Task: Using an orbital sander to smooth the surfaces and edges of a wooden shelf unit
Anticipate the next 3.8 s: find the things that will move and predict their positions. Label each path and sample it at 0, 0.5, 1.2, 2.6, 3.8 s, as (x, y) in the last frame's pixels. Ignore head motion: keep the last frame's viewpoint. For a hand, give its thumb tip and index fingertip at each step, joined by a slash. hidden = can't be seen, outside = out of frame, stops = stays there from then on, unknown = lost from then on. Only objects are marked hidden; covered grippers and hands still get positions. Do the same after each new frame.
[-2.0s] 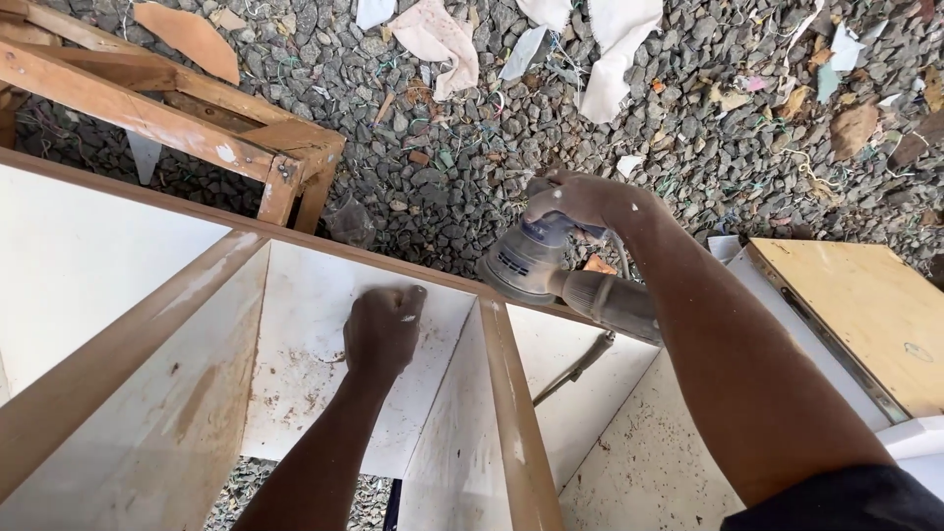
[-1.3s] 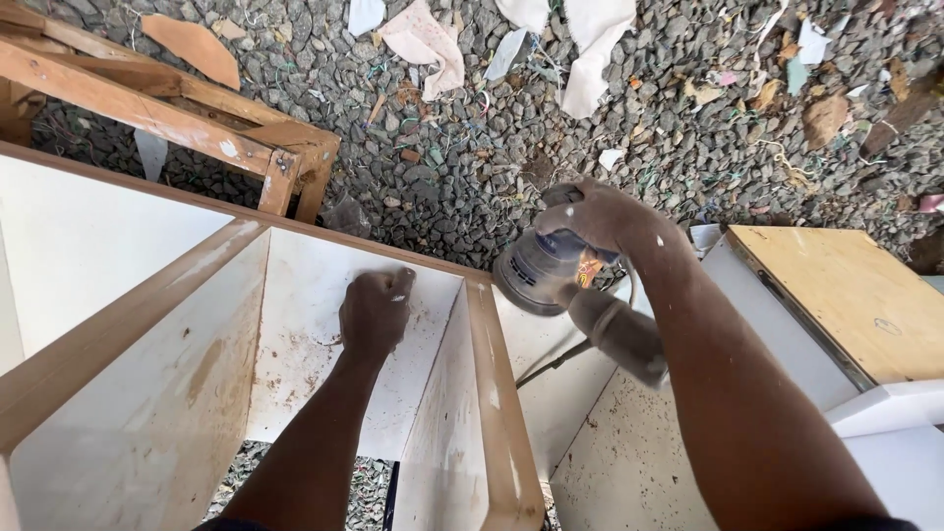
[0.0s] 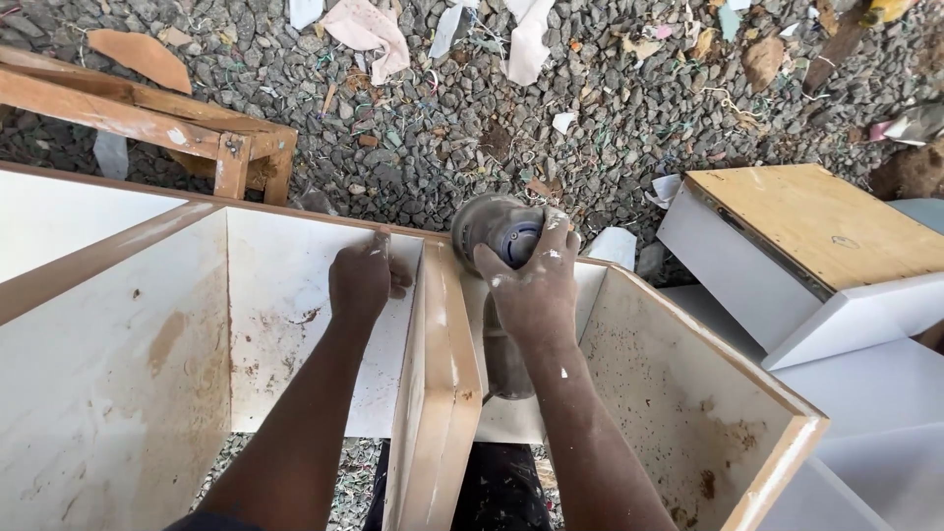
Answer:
blue orbital sander with dust bag: (504, 248) (547, 214) (505, 193) (607, 190) (635, 220)
left hand: (386, 239)/(401, 266) (460, 304)/(457, 292) (555, 336)/(553, 322) (662, 251)/(638, 239) (583, 215)/(552, 208)
right hand: (481, 253)/(545, 219) (544, 189)/(573, 153) (502, 142)/(500, 148) (588, 158)/(613, 171) (612, 202)/(647, 158)

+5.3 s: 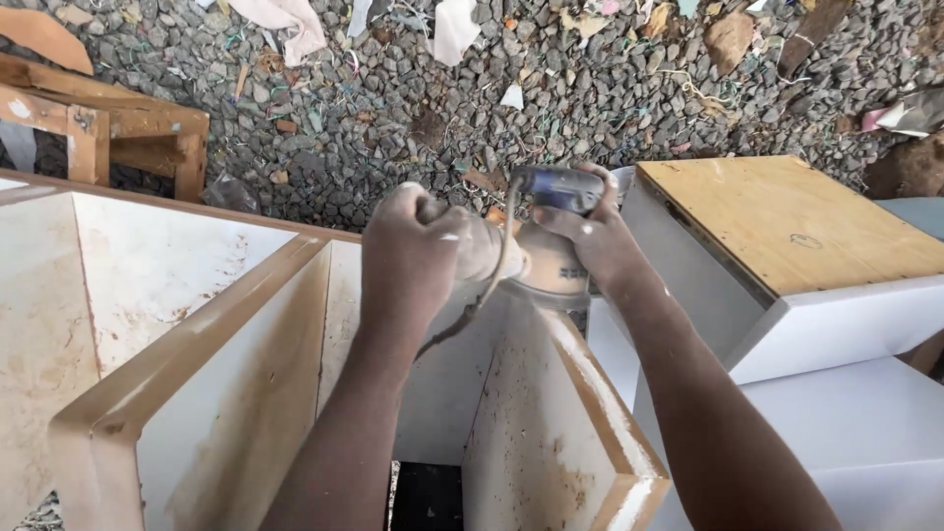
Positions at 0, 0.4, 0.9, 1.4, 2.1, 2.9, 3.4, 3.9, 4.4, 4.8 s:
blue orbital sander with dust bag: (549, 245) (502, 278) (482, 271) (526, 343) (643, 292) (661, 286) (725, 364) (607, 286) (606, 274) (603, 268)
left hand: (447, 219)/(435, 236) (376, 371)/(370, 382) (398, 365)/(402, 365) (423, 408)/(383, 385) (659, 249)/(638, 222) (725, 235)/(704, 183) (639, 364)/(531, 255) (489, 280)/(436, 242) (476, 236)/(434, 208) (443, 204)/(414, 171)
right hand: (540, 222)/(577, 161) (486, 282)/(482, 238) (471, 277)/(448, 194) (523, 354)/(502, 199) (635, 267)/(678, 259) (654, 274)/(674, 253) (698, 319)/(747, 206) (577, 254)/(642, 179) (597, 252)/(669, 162) (572, 246)/(664, 172)

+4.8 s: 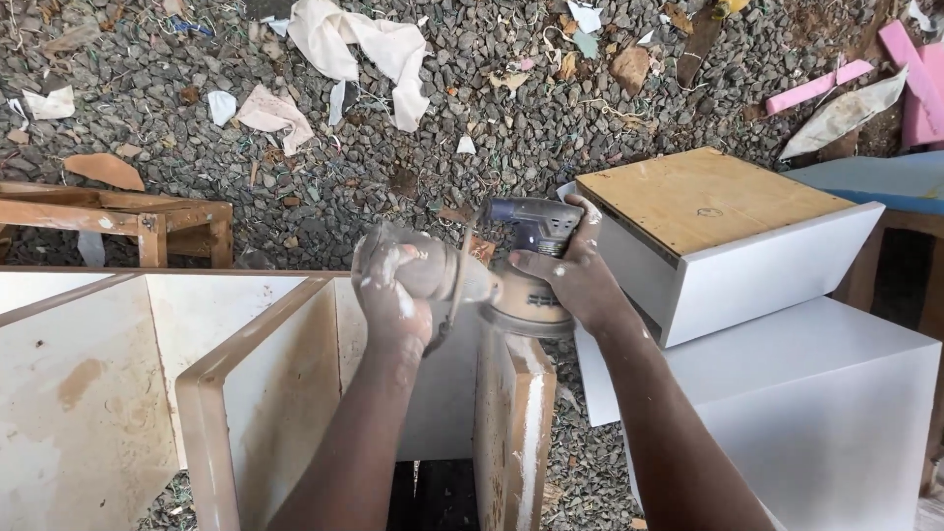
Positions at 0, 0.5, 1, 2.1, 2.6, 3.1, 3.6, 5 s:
blue orbital sander with dust bag: (524, 274) (550, 307) (548, 289) (487, 273) (489, 262) (509, 254) (565, 293) (555, 292)
left hand: (406, 251)/(386, 232) (397, 277)/(388, 254) (415, 266)/(420, 259) (404, 258)/(393, 250) (417, 252)/(393, 233) (441, 248)/(421, 236) (469, 289)/(452, 276) (447, 326)/(440, 313)
right hand: (491, 263)/(554, 202) (524, 290)/(557, 246) (543, 276)/(564, 235) (476, 265)/(501, 240) (476, 258)/(501, 228) (503, 259)/(526, 225) (541, 292)/(571, 246) (547, 293)/(555, 232)

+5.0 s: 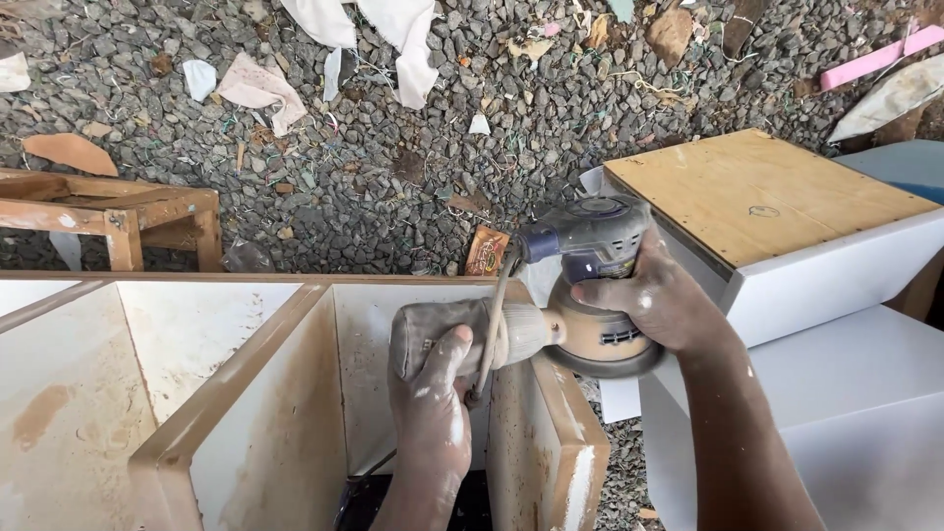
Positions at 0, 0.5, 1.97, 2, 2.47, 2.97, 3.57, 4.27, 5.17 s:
blue orbital sander with dust bag: (593, 295) (604, 311) (590, 313) (593, 311) (498, 410) outside outside outside outside
left hand: (462, 335)/(454, 318) (475, 344)/(473, 324) (431, 344)/(426, 327) (431, 348)/(423, 332) (325, 514)/(337, 438) unknown
right hand: (582, 295)/(590, 220) (607, 308)/(617, 238) (582, 305)/(605, 249) (583, 306)/(608, 246) (462, 444)/(466, 325) outside outside outside outside

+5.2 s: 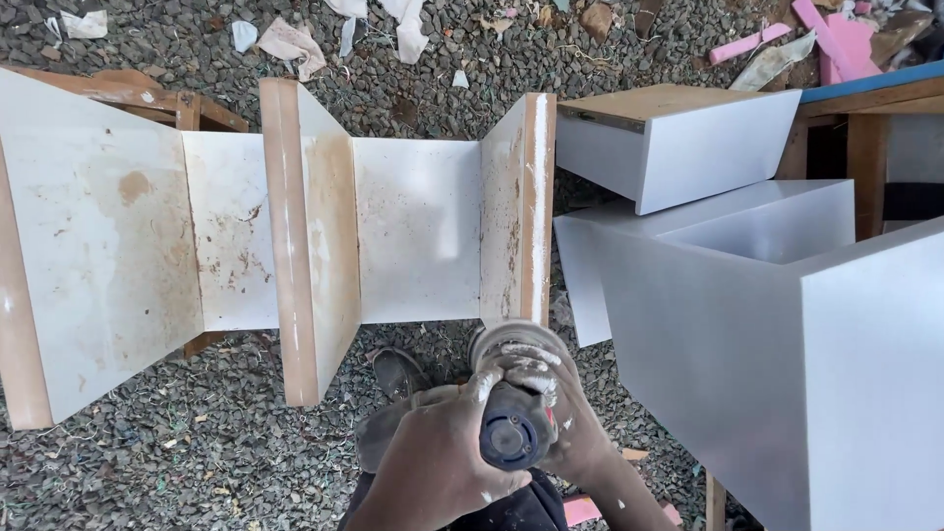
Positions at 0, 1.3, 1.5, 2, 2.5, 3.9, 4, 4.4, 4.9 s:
blue orbital sander with dust bag: (516, 401) (617, 360) (620, 287) (624, 140) (612, 342) (585, 319) (590, 293) (579, 331) (568, 355)
left hand: (515, 473)/(488, 379) (514, 188)/(529, 169) (503, 216)/(526, 197) (482, 267)/(510, 247) (481, 288)/(505, 267) (451, 362)/(495, 335) stops
right hand: (500, 439)/(507, 381) (658, 386)/(652, 332) (659, 308)/(661, 256) (672, 141)/(663, 116) (639, 374)/(653, 325) (583, 333)/(627, 287) (585, 312)/(633, 263) (573, 348)/(621, 305) (570, 378)/(612, 331)

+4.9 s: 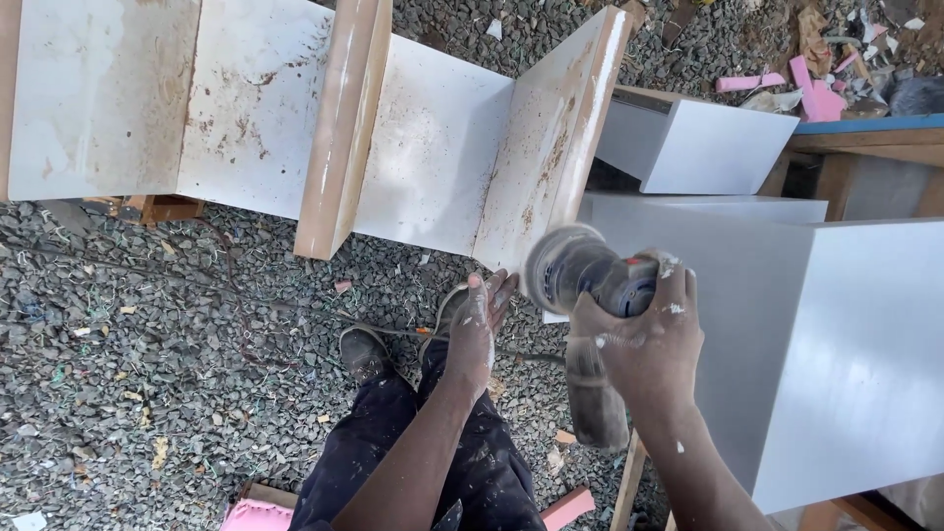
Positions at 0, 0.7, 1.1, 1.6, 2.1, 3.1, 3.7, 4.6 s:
blue orbital sander with dust bag: (590, 280) (602, 220) (623, 181) (651, 154) (644, 166) (647, 51) (622, 94) (652, 34)
left hand: (464, 278)/(500, 271) (450, 266)/(491, 255) (486, 253)/(514, 244) (515, 237)/(520, 241) (519, 222)/(528, 223) (558, 194)/(533, 203) (517, 189)/(524, 204) (558, 187)/(520, 207)
right hand: (588, 302)/(641, 262) (610, 227)/(658, 192) (635, 184)/(673, 144) (656, 159)/(705, 130) (648, 192)/(695, 145) (663, 38)/outside (636, 99)/(680, 59) (657, 24)/outside

